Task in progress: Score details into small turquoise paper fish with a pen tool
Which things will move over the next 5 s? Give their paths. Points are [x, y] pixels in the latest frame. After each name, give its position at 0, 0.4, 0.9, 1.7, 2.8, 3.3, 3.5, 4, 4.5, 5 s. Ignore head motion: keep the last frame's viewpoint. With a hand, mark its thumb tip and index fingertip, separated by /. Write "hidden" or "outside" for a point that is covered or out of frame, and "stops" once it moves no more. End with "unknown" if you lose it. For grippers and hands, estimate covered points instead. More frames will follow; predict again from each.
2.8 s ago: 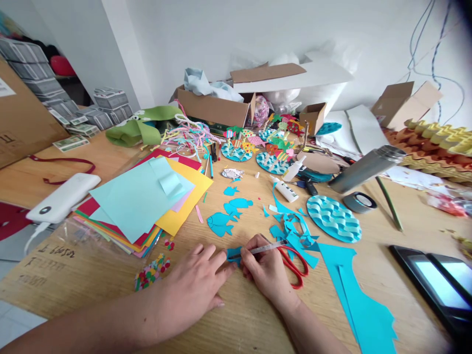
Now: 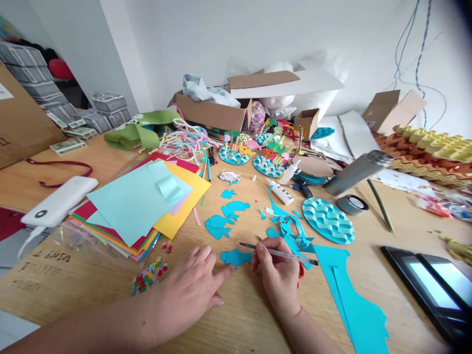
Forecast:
slim silver pen tool: [279, 253] [275, 252] [268, 249] [252, 251] [260, 252] [258, 255] [254, 254] [258, 252] [272, 252] [257, 254]
left hand: [221, 300]/[229, 266] [217, 302]/[229, 267] [218, 303]/[228, 269] [219, 303]/[225, 275] [223, 311]/[229, 269] [223, 308]/[227, 274] [226, 304]/[226, 277] [224, 300]/[229, 271] [236, 304]/[235, 270] [235, 303]/[234, 271]
right hand: [258, 241]/[261, 253] [254, 241]/[257, 251] [248, 241]/[250, 250] [234, 246]/[242, 257] [239, 245]/[244, 254] [237, 248]/[244, 258] [233, 249]/[240, 258] [239, 245]/[246, 256] [250, 242]/[257, 256] [235, 247]/[243, 258]

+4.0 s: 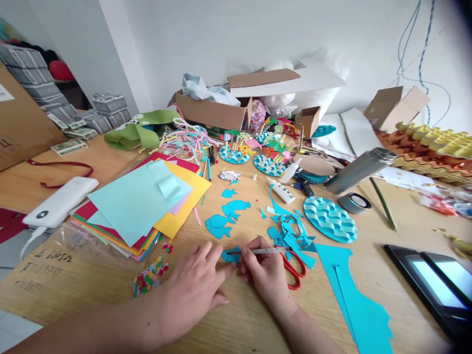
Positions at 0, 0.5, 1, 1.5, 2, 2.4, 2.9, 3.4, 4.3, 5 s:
slim silver pen tool: [259, 251] [272, 252] [257, 253] stops
left hand: [225, 299]/[230, 270] [237, 303]/[236, 270] [236, 302]/[235, 271] [235, 305]/[234, 270] stops
right hand: [240, 244]/[247, 256] [251, 241]/[257, 255] [236, 246]/[244, 257] stops

